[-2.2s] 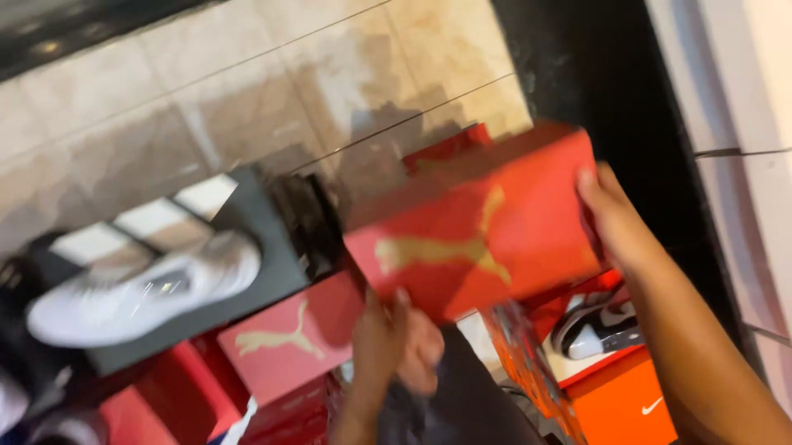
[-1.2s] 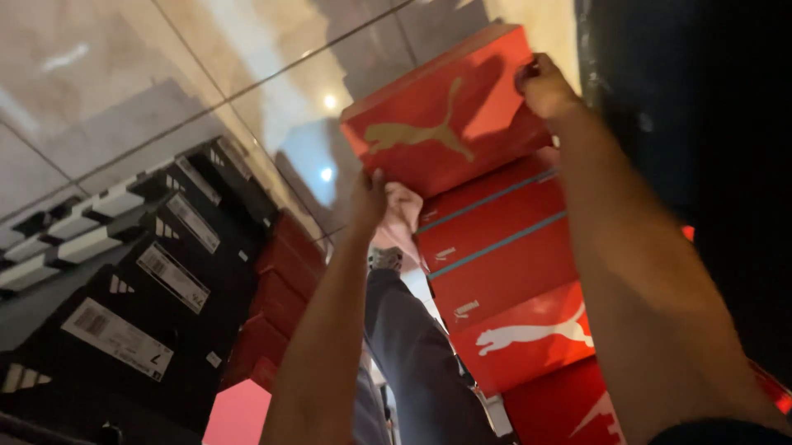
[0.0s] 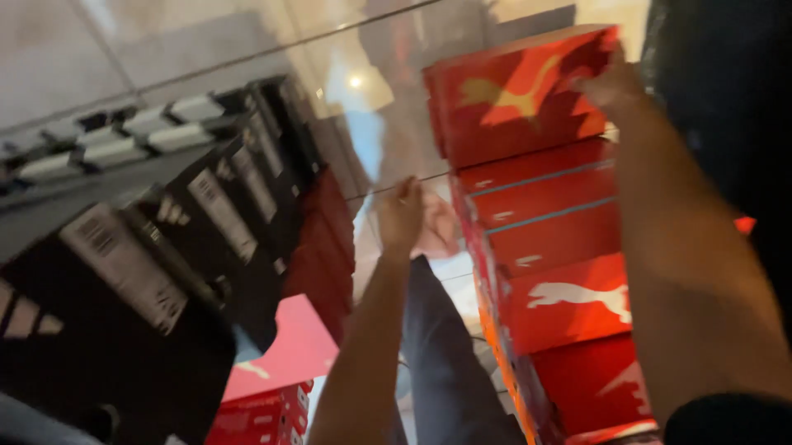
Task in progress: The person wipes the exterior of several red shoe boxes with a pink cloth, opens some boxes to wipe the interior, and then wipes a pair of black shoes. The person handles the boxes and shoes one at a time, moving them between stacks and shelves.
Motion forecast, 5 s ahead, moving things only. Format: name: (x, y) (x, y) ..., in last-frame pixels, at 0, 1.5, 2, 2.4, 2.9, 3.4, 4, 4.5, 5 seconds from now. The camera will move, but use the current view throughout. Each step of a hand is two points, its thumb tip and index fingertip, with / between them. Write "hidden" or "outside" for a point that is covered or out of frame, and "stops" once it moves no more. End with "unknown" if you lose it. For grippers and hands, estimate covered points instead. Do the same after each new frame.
red Puma shoe box with gold logo: (520, 99) outside stops
red Puma shoe box with gold logo: (282, 346) (282, 346) (282, 346) (269, 283) (248, 301) (226, 289) (213, 310) (211, 312) (306, 277)
pink cloth: (437, 225) (436, 259) outside (196, 301) (169, 270) (299, 292) (300, 327) (305, 341) (383, 310)
left hand: (415, 189)/(414, 182) (384, 246)/(405, 221) (237, 401)/(241, 385) (183, 338)/(144, 321) (190, 341)/(155, 318) (190, 339)/(153, 319) (193, 339)/(154, 317) (196, 333)/(154, 312) (257, 326)/(223, 303)
right hand: (572, 82)/(595, 56) (463, 269)/(446, 215) outside (180, 337)/(145, 316) (153, 246)/(146, 226) (290, 312)/(270, 291) (305, 289)/(288, 261) (343, 299)/(334, 327) (362, 322)/(353, 304)

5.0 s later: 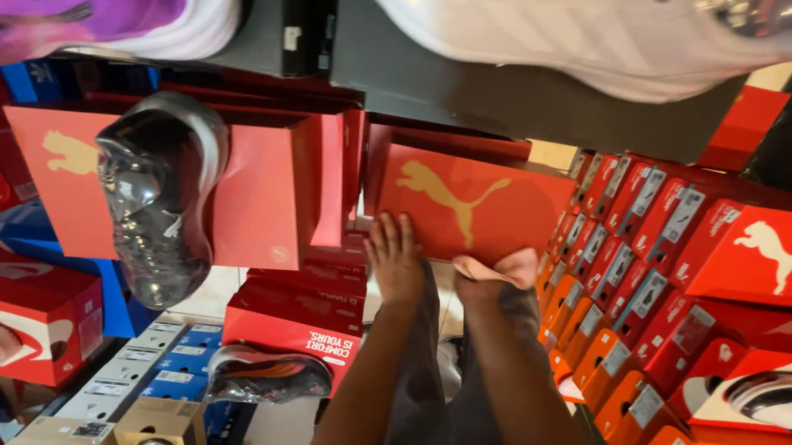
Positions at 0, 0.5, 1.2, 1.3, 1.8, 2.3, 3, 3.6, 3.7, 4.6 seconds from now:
red Puma shoe box with gold logo: (468, 204) (459, 226) (432, 212) (434, 210) (422, 243) (426, 236) (414, 200) (413, 197) (417, 194) (424, 224)
pink cloth: (501, 268) (399, 312) (361, 174) (356, 214) (341, 291) (342, 236) (463, 192) (515, 198) (501, 205) (368, 277)
left hand: (416, 248)/(403, 216) (416, 338)/(417, 304) (353, 165)/(348, 165) (351, 207)/(342, 204) (317, 270)/(321, 266) (335, 233)/(294, 228) (470, 199)/(461, 188) (525, 193)/(510, 195) (492, 203)/(482, 203) (366, 257)/(335, 243)
right hand: (481, 278)/(471, 265) (440, 300)/(411, 306) (460, 270)/(475, 208) (462, 270)/(474, 208) (469, 323)/(466, 256) (618, 259)/(589, 197) (509, 210)/(518, 189) (513, 214)/(524, 197) (514, 215)/(524, 195) (475, 241)/(494, 222)

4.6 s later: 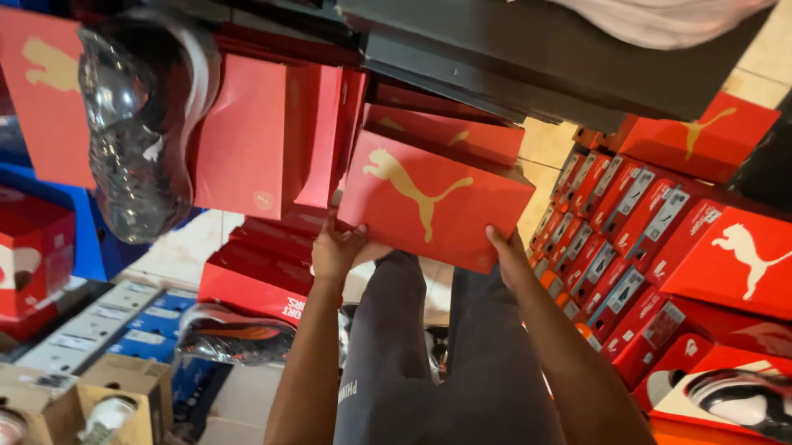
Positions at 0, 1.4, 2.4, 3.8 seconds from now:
red Puma shoe box with gold logo: (431, 200) outside (662, 87) outside
pink cloth: (369, 252) (666, 160) (548, 151) (596, 175)
left hand: (369, 231)/(339, 216) (668, 119)/(643, 125) (595, 126)/(583, 124) (569, 159)/(575, 163)
right hand: (481, 224)/(501, 207) outside (722, 77)/(727, 52) (688, 144)/(705, 129)

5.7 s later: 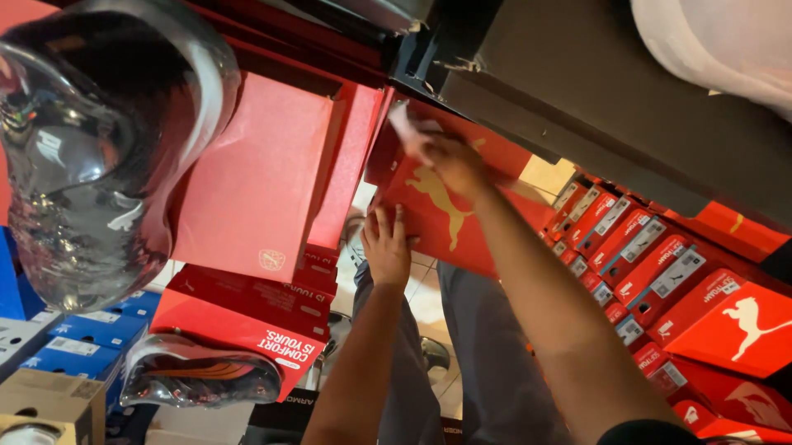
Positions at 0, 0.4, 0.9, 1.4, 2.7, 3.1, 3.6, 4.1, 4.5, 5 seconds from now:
red Puma shoe box with gold logo: (455, 213) (450, 207) (444, 197) (443, 180) (463, 204) (467, 197) (460, 220) (454, 179) stops
pink cloth: (411, 127) (472, 153) (533, 189) (540, 211) (377, 229) (382, 202) (384, 263) (472, 184) (483, 183) (525, 207)
left hand: (418, 239)/(398, 207) (416, 235)/(396, 204) (419, 230)/(393, 214) (412, 219)/(383, 185) (366, 231)/(358, 220) (385, 192)/(372, 198) (368, 282)/(362, 269) (488, 175)/(487, 178) (471, 175)/(459, 163) (516, 201)/(514, 199)
right hand: (423, 147)/(419, 135) (481, 170)/(488, 176) (503, 221)/(510, 197) (517, 218)/(524, 205) (484, 245)/(544, 222) (497, 241)/(546, 215) (594, 268)/(608, 238) (580, 203)/(582, 194) (570, 213)/(572, 204) (577, 220)/(580, 210)

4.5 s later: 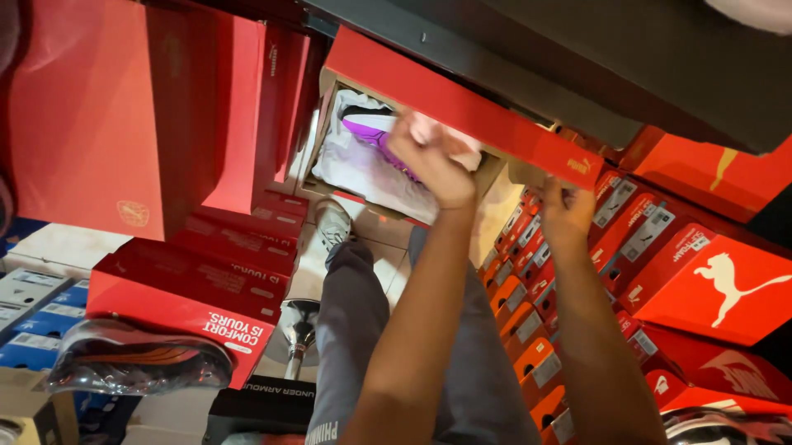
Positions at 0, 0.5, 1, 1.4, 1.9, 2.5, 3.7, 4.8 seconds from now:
red Puma shoe box with gold logo: (421, 136) (420, 143) (423, 162) (391, 180) (386, 187) (425, 287) (738, 126) (709, 294)
pink cloth: (443, 140) (495, 169) (415, 159) (324, 285) (345, 255) (309, 344) (619, 204) (468, 227)
left hand: (430, 131)/(417, 118) (485, 162)/(483, 160) (386, 141)/(382, 124) (310, 252)/(317, 256) (328, 218)/(289, 210) (310, 309)/(308, 293) (643, 163)/(629, 170) (448, 197)/(455, 197)
right hand: (543, 175)/(545, 166) (548, 181)/(552, 170) (538, 222)/(552, 222) (482, 247)/(473, 232) (432, 214)/(462, 194) (487, 305)/(513, 269) outside (468, 237)/(481, 204)

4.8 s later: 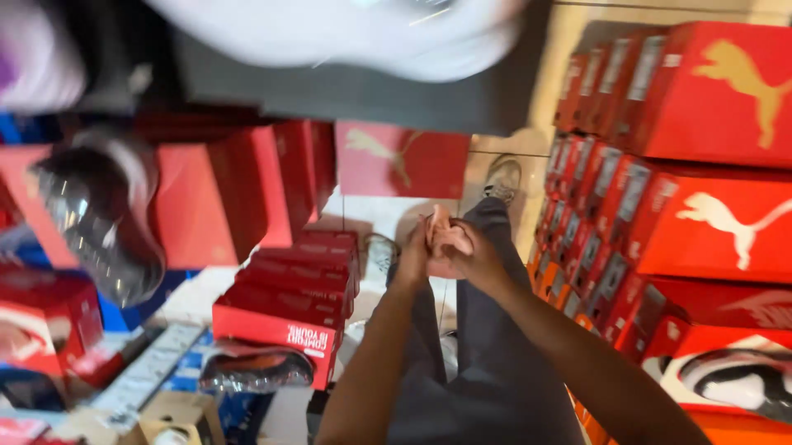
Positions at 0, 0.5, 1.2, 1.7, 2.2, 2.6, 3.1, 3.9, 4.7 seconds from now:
red Puma shoe box with gold logo: (402, 161) (406, 144) (420, 156) (396, 273) (285, 411) (249, 405) (243, 372) (236, 282) (197, 215)
pink cloth: (445, 241) (469, 168) (484, 189) (517, 280) (454, 366) (370, 423) (341, 417) (334, 356) (297, 285)
black shoe in plastic wrap: (101, 216) (101, 216) (101, 216) (101, 216) (101, 216) (101, 216) (101, 216) (177, 297) (252, 293)
left hand: (425, 216)/(436, 213) (384, 173)/(356, 151) (381, 164)/(353, 160) (299, 344)/(265, 309) outside outside/(145, 440) (43, 437)/(31, 432) (163, 373)/(120, 381) (258, 331)/(236, 347)
right hand: (443, 250)/(455, 220) (478, 168)/(483, 171) (481, 201)/(479, 198) (522, 283)/(501, 288) (443, 371)/(434, 360) (345, 434)/(352, 414) (314, 437)/(336, 400) (321, 345)/(337, 372) (287, 292)/(299, 285)

